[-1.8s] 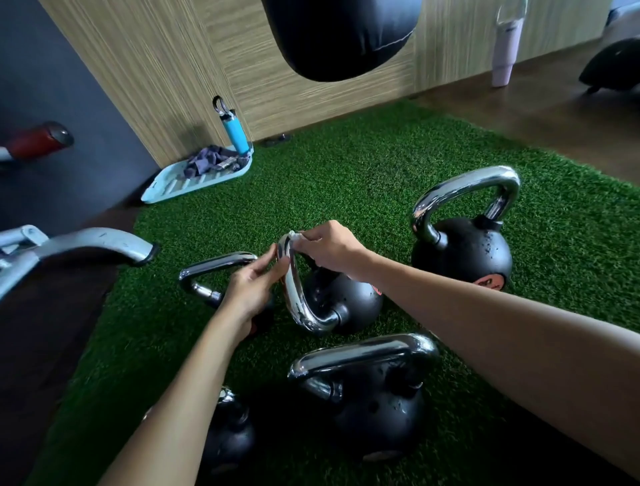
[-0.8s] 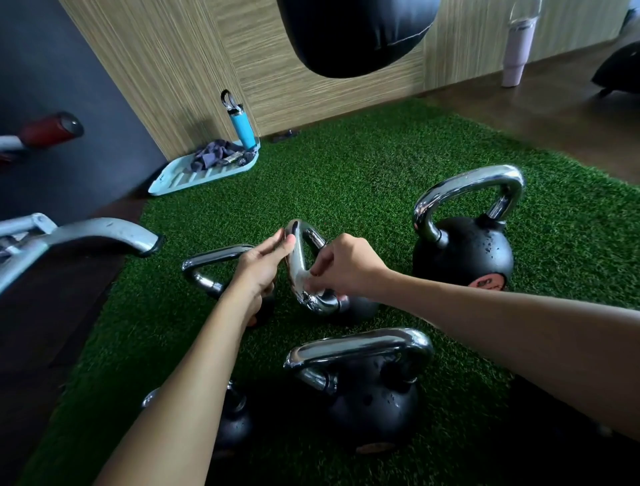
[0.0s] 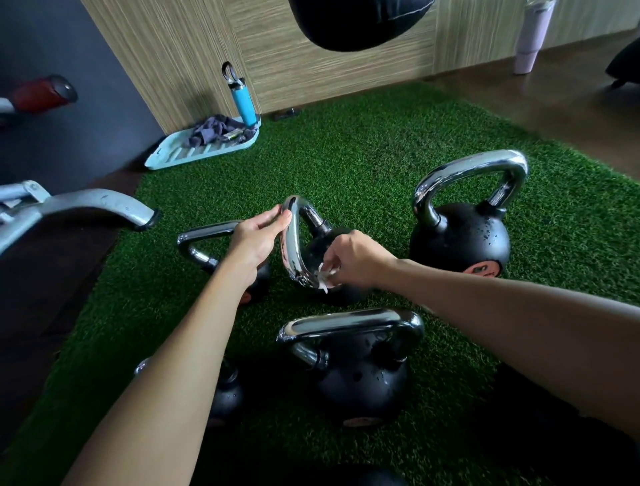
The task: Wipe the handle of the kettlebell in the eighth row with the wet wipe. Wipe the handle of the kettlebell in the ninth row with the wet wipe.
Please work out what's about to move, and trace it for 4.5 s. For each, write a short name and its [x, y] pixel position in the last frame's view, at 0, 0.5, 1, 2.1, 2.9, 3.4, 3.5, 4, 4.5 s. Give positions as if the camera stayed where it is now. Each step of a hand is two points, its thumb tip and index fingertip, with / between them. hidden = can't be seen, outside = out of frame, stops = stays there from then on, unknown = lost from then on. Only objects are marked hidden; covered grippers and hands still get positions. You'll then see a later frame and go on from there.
white wet wipe: [324, 278] [313, 269] [303, 236] [323, 220] [365, 246] [343, 250] [343, 253] [349, 255] [377, 239]
medium black kettlebell with chrome handle: [320, 253] [322, 254] [326, 261] [327, 258] [352, 247] [345, 239] [345, 234] [331, 243] [330, 248]
left hand: [296, 212]/[282, 204] [296, 212]/[283, 206] [293, 213]/[280, 206] [294, 208]/[280, 202] [364, 228]/[341, 212] [323, 222]/[318, 212] [312, 222]/[311, 209] [281, 217]/[296, 180] [311, 229]/[308, 216]
right hand: [324, 278]/[324, 271] [316, 273]/[310, 271] [299, 245]/[303, 239] [320, 218]/[330, 220] [363, 247]/[370, 248] [339, 249]/[348, 254] [340, 251]/[346, 258] [344, 249]/[350, 253] [368, 239]/[381, 239]

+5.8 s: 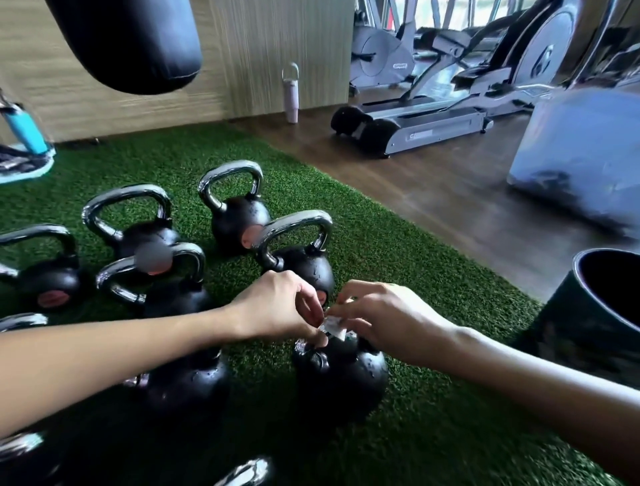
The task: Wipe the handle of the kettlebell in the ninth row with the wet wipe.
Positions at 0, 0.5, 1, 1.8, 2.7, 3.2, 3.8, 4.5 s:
white wet wipe: [333, 327] [378, 307] [376, 314] [404, 299] [310, 314] [365, 292] [338, 319] [337, 303]
large black kettlebell with chrome handle: [340, 361] [354, 358] [355, 358] [365, 351] [353, 362] [369, 351] [377, 345] [380, 335]
left hand: [331, 342]/[321, 319] [361, 341]/[343, 310] [330, 364]/[311, 339] [356, 340]/[347, 307] [317, 319]/[310, 302] [374, 302]/[373, 279] [347, 333]/[337, 313] [347, 312]/[334, 304]
right hand: [339, 326]/[325, 315] [385, 303]/[368, 295] [380, 309]/[370, 298] [411, 310]/[411, 300] [347, 338]/[334, 302] [397, 311]/[380, 287] [407, 308]/[394, 283] [407, 297]/[405, 291]

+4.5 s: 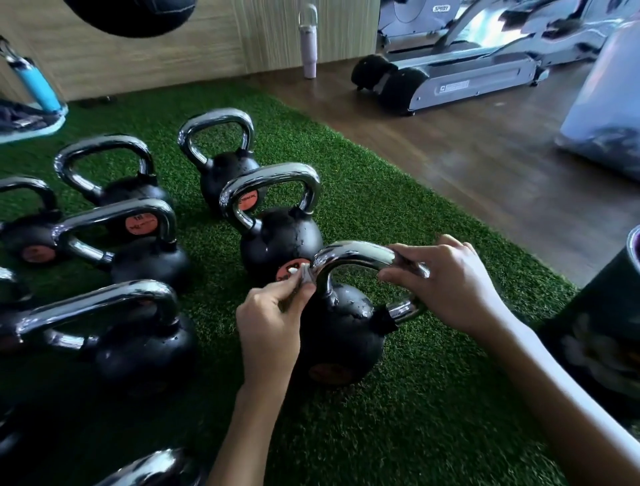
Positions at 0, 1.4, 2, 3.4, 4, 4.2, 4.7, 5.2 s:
white wet wipe: [303, 273] [292, 238] [339, 316] [327, 264] [328, 275] [298, 289] [245, 294] [238, 256]
large black kettlebell with chrome handle: [347, 314] [319, 308] [310, 301] [307, 298] [300, 304] [293, 314] [269, 330] [264, 326]
left hand: [313, 284]/[301, 273] [298, 244]/[288, 237] [344, 326]/[334, 309] [331, 293]/[324, 252] [298, 245]/[295, 258] [273, 255]/[279, 266] [215, 296]/[229, 300] [217, 296]/[231, 297]
right hand: [383, 269]/[388, 262] [321, 262]/[330, 277] [314, 258]/[324, 279] [341, 279]/[330, 254] [329, 289]/[322, 279] [300, 312]/[295, 298] [247, 303]/[253, 301] [237, 268]/[236, 246]

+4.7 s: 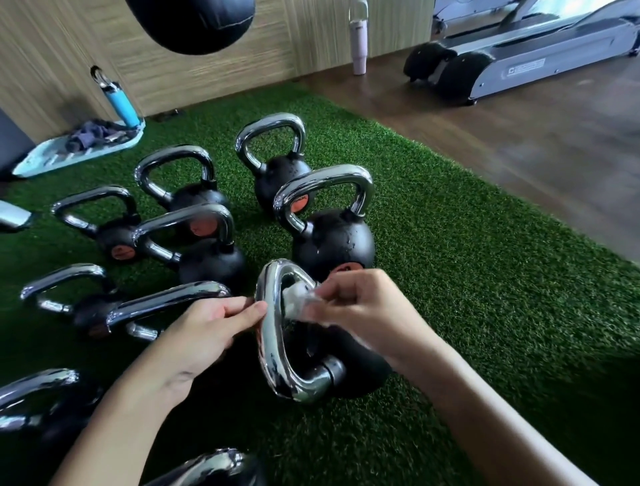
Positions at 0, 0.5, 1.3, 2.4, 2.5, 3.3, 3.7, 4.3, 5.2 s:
white wet wipe: [299, 302] [291, 261] [283, 286] [305, 367] [296, 359] [284, 324] [287, 282] [344, 271] [351, 220]
large black kettlebell with chrome handle: [322, 339] [323, 337] [322, 335] [320, 331] [318, 331] [314, 337] [321, 333] [343, 324] [369, 314]
left hand: [270, 302]/[283, 306] [272, 302]/[285, 304] [273, 316]/[280, 295] [268, 324]/[276, 307] [267, 324]/[271, 313] [263, 332]/[270, 307] [266, 332]/[271, 307] [306, 296]/[303, 296] [395, 315]/[364, 313]
right hand: [300, 311]/[307, 309] [290, 273]/[289, 251] [280, 300]/[285, 279] [314, 370]/[300, 357] [302, 369]/[289, 351] [277, 338]/[277, 323] [283, 289]/[295, 284] [339, 275]/[351, 270] [347, 229]/[349, 229]

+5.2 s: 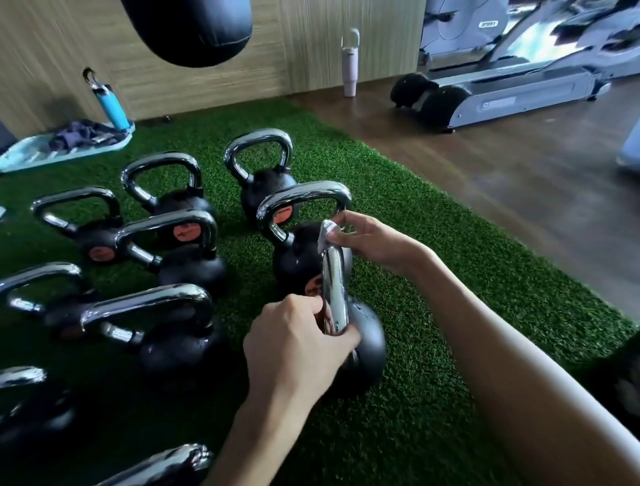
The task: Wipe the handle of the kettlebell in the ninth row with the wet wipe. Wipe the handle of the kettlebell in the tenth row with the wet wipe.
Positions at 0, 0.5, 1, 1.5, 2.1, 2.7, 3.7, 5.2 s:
white wet wipe: [328, 233] [398, 259] [356, 208] [302, 180] [302, 180] [324, 185] [328, 168] [290, 183]
large black kettlebell with chrome handle: [342, 323] [349, 338] [356, 338] stops
large black kettlebell with chrome handle: [308, 241] [308, 241] [308, 241] [311, 238] [303, 234] [299, 234] [304, 228] [301, 233]
left hand: [361, 320]/[333, 318] [315, 333]/[329, 282] [290, 213]/[269, 202] [289, 206]/[282, 192] [295, 198]/[291, 187] [265, 212]/[261, 201] [293, 200]/[289, 180] [291, 191]/[297, 174]
right hand: [323, 240]/[327, 241] [393, 257]/[392, 262] [349, 212]/[355, 206] [291, 180]/[294, 176] [295, 181]/[294, 179] [328, 192]/[329, 178] [332, 179]/[334, 168] [324, 192]/[315, 176]

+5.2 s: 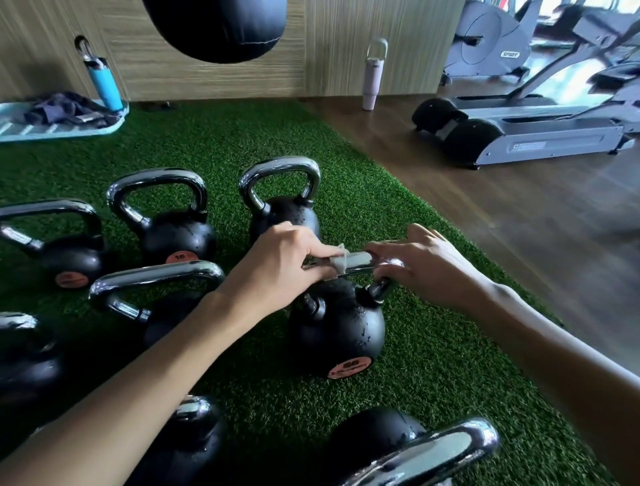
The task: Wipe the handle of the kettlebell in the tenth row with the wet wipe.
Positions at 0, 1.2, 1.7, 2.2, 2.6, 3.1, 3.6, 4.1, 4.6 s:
white wet wipe: [339, 261] [309, 298] [293, 311] [320, 274] [342, 281] [386, 267] [359, 244] [386, 246] [376, 258]
large black kettlebell with chrome handle: [338, 315] [347, 315] [335, 319] [327, 332] [331, 329] [337, 326] [338, 322] [337, 318] [334, 315]
left hand: [341, 272]/[350, 249] [314, 309]/[309, 292] [293, 320]/[288, 310] [321, 297]/[314, 278] [317, 301]/[327, 272] [301, 293]/[302, 272] [306, 317]/[302, 296] [311, 310]/[332, 260] [296, 320]/[332, 261]
right hand: [375, 269]/[362, 242] [404, 265]/[398, 241] [376, 269]/[369, 244] [332, 289]/[321, 254] [353, 286]/[350, 269] [385, 273]/[393, 265] [357, 246]/[364, 236] [382, 252]/[393, 247] [369, 262]/[375, 259]

